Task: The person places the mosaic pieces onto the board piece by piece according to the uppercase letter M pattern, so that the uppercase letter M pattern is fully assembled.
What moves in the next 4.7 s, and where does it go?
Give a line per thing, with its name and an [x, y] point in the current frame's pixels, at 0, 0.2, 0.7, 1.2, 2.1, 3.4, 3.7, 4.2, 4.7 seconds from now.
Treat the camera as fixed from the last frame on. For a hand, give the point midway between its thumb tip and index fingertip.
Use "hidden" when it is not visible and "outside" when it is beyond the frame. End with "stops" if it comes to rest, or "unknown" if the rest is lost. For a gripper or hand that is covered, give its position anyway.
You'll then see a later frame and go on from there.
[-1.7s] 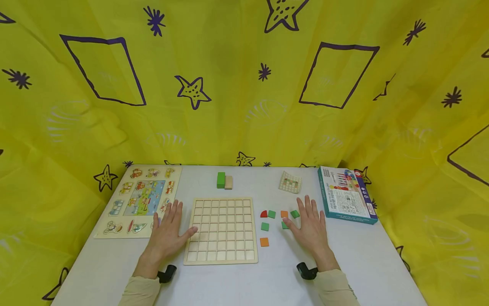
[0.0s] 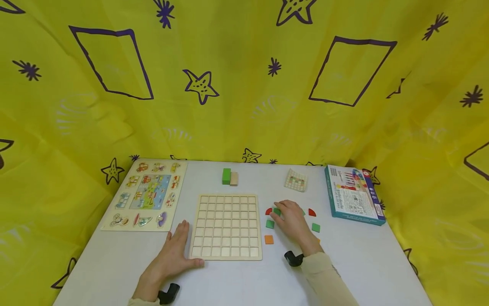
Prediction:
red quarter-circle mosaic tile: [269, 212] [269, 212] [269, 211] [268, 210] [258, 207] [228, 209] [224, 210] [216, 211] [213, 213]
right hand: [276, 210] [274, 210] [272, 211] [271, 212] [261, 208] [231, 210] [226, 210] [219, 212] [216, 213]

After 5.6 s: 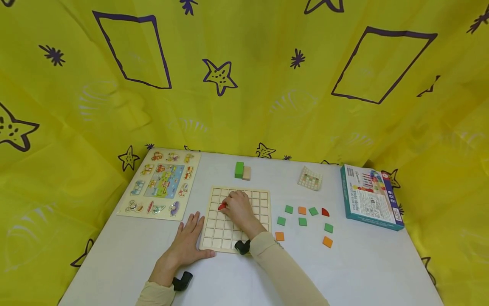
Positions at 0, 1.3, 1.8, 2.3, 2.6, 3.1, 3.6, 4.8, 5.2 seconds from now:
green square mosaic tile: [289, 209] [289, 209] [289, 209] [289, 209] [289, 207] [289, 207] [286, 205] [268, 200] [260, 199]
right hand: [225, 207] [253, 202] [279, 201] [290, 205] [291, 208] [292, 209] [289, 206] [270, 201] [263, 201]

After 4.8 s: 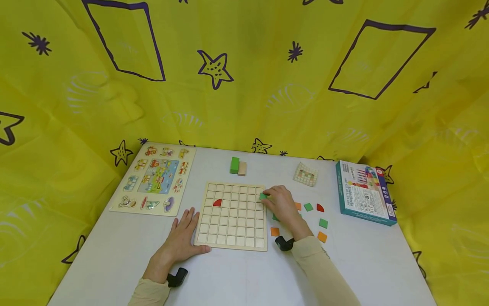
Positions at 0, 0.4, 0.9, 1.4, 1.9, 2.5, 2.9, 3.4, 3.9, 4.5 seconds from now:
green square mosaic tile: [264, 196] [256, 196] [247, 198] [235, 202] [230, 203] stops
right hand: [266, 198] [258, 197] [249, 200] [237, 203] [232, 204] [230, 203] [229, 204] [228, 204] [229, 203] [244, 199]

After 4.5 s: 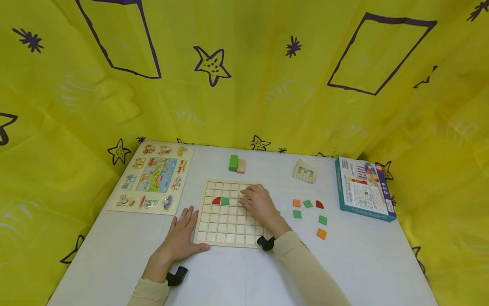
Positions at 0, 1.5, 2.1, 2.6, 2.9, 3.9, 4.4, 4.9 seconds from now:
orange square mosaic tile: [296, 203] [296, 201] [296, 201] [296, 201] [295, 200] [283, 193] [268, 193] [256, 194]
right hand: [243, 197] [295, 199] [298, 202] [298, 203] [297, 202] [283, 195] [268, 194] [256, 195]

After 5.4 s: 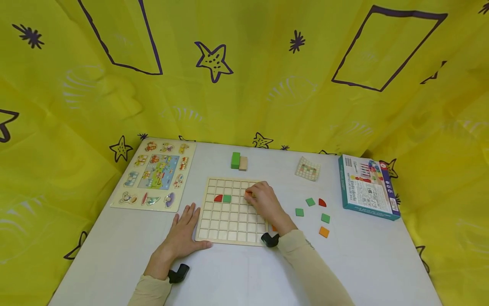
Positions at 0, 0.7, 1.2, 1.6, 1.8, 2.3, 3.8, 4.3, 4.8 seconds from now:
orange square mosaic tile: [248, 193] [238, 196] stops
right hand: [249, 195] [239, 197] [236, 198] [235, 199] [236, 198] [248, 194] [313, 198] [313, 203] [313, 202]

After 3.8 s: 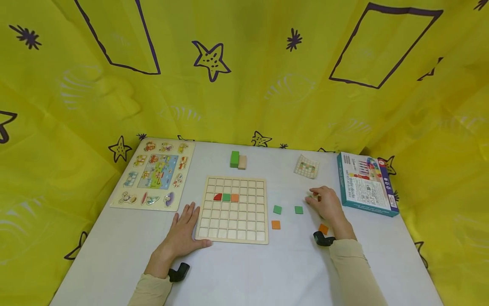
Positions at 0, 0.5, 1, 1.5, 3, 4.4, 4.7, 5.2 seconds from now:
green square mosaic tile: [310, 199] [309, 199] [308, 199] [306, 198] [263, 190] [244, 197] stops
right hand: [312, 196] [312, 201] [312, 200] [310, 200] [266, 192] [247, 199] stops

